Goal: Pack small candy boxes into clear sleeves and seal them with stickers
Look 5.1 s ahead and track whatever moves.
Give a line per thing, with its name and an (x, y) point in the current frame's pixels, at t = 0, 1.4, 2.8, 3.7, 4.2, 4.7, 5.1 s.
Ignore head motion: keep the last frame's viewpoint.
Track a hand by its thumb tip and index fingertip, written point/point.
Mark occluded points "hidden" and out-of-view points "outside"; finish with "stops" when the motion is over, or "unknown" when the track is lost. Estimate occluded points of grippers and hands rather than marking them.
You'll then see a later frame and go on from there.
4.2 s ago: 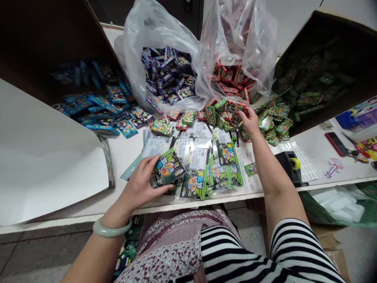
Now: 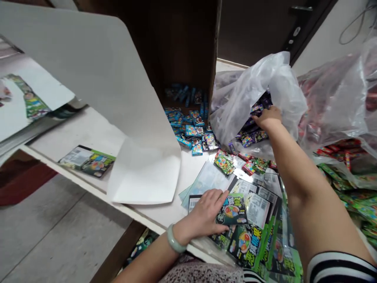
clear sleeve with black-green printed card: (227, 209) (227, 205) (231, 224) (222, 250) (205, 243) (201, 241) (214, 231)
purple candy box: hidden (270, 163) (263, 237) hidden hidden hidden hidden
blue candy box: (197, 146) (197, 146) (197, 146) (197, 146) (198, 152) (219, 160) (258, 199)
left hand: (225, 231)/(229, 192) (226, 221)/(230, 191) (227, 244)/(235, 205) (221, 277)/(221, 223) (208, 273)/(201, 217) (206, 277)/(199, 220) (216, 256)/(216, 211)

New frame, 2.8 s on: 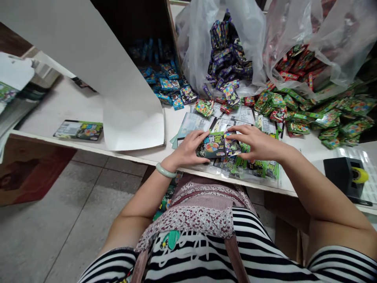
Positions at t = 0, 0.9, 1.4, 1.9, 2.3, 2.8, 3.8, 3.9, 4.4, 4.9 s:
clear sleeve with black-green printed card: (210, 145) (197, 148) (185, 148) (181, 146) (194, 145) (205, 146) (209, 143) (207, 143) (214, 170) (210, 174)
blue candy box: (177, 101) (177, 101) (178, 105) (194, 101) (235, 131) (235, 143) (220, 136) (220, 134) (216, 152) (212, 155)
left hand: (210, 160)/(211, 131) (201, 167)/(191, 128) (192, 168)/(176, 128) (190, 169)/(174, 129) (199, 162)/(191, 129) (205, 162)/(204, 132) (213, 160)/(203, 130) (216, 159)/(204, 129) (211, 168)/(208, 149) (205, 170)/(204, 151)
right hand: (240, 154)/(224, 140) (187, 106)/(185, 104) (179, 113)/(181, 110) (186, 101)/(190, 102) (234, 132)/(234, 116) (239, 153)/(226, 134) (219, 151)/(219, 135) (220, 148)/(220, 131) (220, 161)/(217, 153) (221, 160)/(223, 149)

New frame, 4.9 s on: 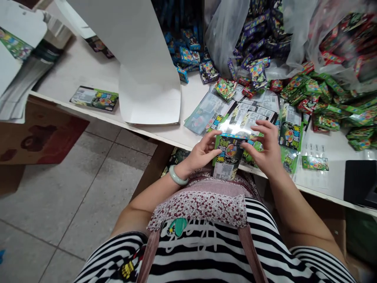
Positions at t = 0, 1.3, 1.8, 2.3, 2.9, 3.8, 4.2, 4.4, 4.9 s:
clear sleeve with black-green printed card: (227, 157) (231, 156) (234, 157) (233, 158) (232, 157) (239, 159) (234, 158) (233, 160) (173, 101)
left hand: (222, 152)/(223, 133) (231, 134)/(229, 138) (230, 139)/(232, 137) (227, 135)/(228, 132) (227, 133)/(228, 129) (241, 135)/(237, 136) (242, 136)/(234, 134) (241, 138)/(234, 133) (175, 116)/(163, 101)
right hand: (241, 145)/(245, 133) (242, 138)/(246, 141) (245, 140)/(246, 142) (307, 136)/(302, 131) (300, 135)/(298, 132) (239, 135)/(245, 136) (237, 129)/(242, 133) (237, 132)/(242, 131) (245, 131)/(244, 129)

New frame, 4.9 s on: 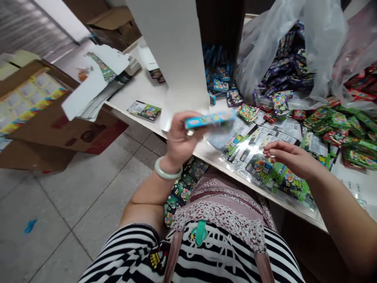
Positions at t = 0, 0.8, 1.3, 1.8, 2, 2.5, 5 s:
clear sleeve with black-green printed card: (209, 122) (184, 115) stops
clear sleeve with black-green printed card: hidden (227, 128) (227, 128) (227, 128) (229, 132) (230, 139) (248, 149)
left hand: (208, 133)/(202, 121) (199, 124)/(201, 117) (230, 140)/(222, 126) (228, 140)/(221, 126) (229, 147)/(223, 133) (226, 160)/(229, 140) (239, 140)/(236, 138)
right hand: (265, 153)/(263, 151) (236, 156)/(236, 157) (236, 132)/(239, 121) (230, 137)/(237, 122) (232, 136)/(237, 126) (234, 153)/(230, 139) (247, 154)/(253, 155)

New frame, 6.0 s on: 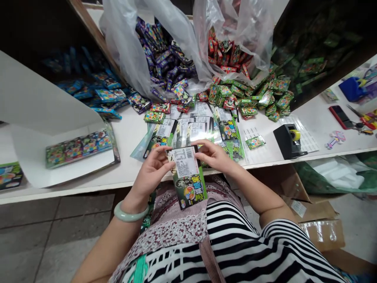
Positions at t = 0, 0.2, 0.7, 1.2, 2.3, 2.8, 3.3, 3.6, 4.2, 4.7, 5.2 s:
clear sleeve with black-green printed card: (188, 176) (190, 177) (184, 180) (183, 181) (173, 159) (172, 144) stops
white sticker sheet: (253, 140) (253, 140) (253, 140) (253, 140) (253, 140) (255, 140) (266, 135) (268, 130) (274, 123) (279, 118) (283, 114)
left hand: (176, 160)/(171, 149) (171, 150)/(172, 152) (173, 152)/(171, 151) (173, 161)/(172, 156) (186, 126)/(185, 125) (241, 130)/(240, 127) (248, 121)/(245, 114) (254, 122)/(256, 118) (258, 119)/(257, 119) (262, 111)/(255, 113) (260, 113)/(255, 110)
right hand: (194, 156)/(190, 146) (196, 149)/(198, 151) (182, 153)/(189, 150) (188, 157)/(190, 157) (250, 130)/(248, 122) (254, 131)/(256, 125) (267, 127)/(269, 123) (272, 124)/(273, 121) (280, 121)/(280, 123) (284, 116)/(284, 121) (280, 121)/(281, 123)

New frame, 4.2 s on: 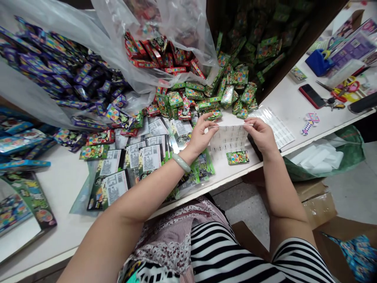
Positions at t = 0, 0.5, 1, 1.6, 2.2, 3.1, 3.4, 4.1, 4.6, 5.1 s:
white sticker sheet: (230, 138) (226, 138) (220, 142) (209, 150) (203, 163) (197, 171) (196, 177) (194, 171) (193, 174) (193, 177)
left hand: (218, 128)/(217, 128) (214, 123)/(210, 125) (207, 130)/(203, 127) (199, 138)/(196, 133) (198, 141)/(194, 136) (200, 147)/(198, 143) (200, 145)/(196, 143) (200, 145)/(194, 141) (202, 146)/(198, 144) (204, 148)/(200, 148)
right hand: (243, 126)/(244, 126) (241, 123)/(245, 127) (234, 135)/(238, 134) (229, 139)/(236, 137) (230, 139)/(234, 140) (217, 148)/(225, 148) (216, 149)/(225, 152) (220, 147)/(224, 146) (213, 149)/(217, 144) (210, 149)/(211, 145)

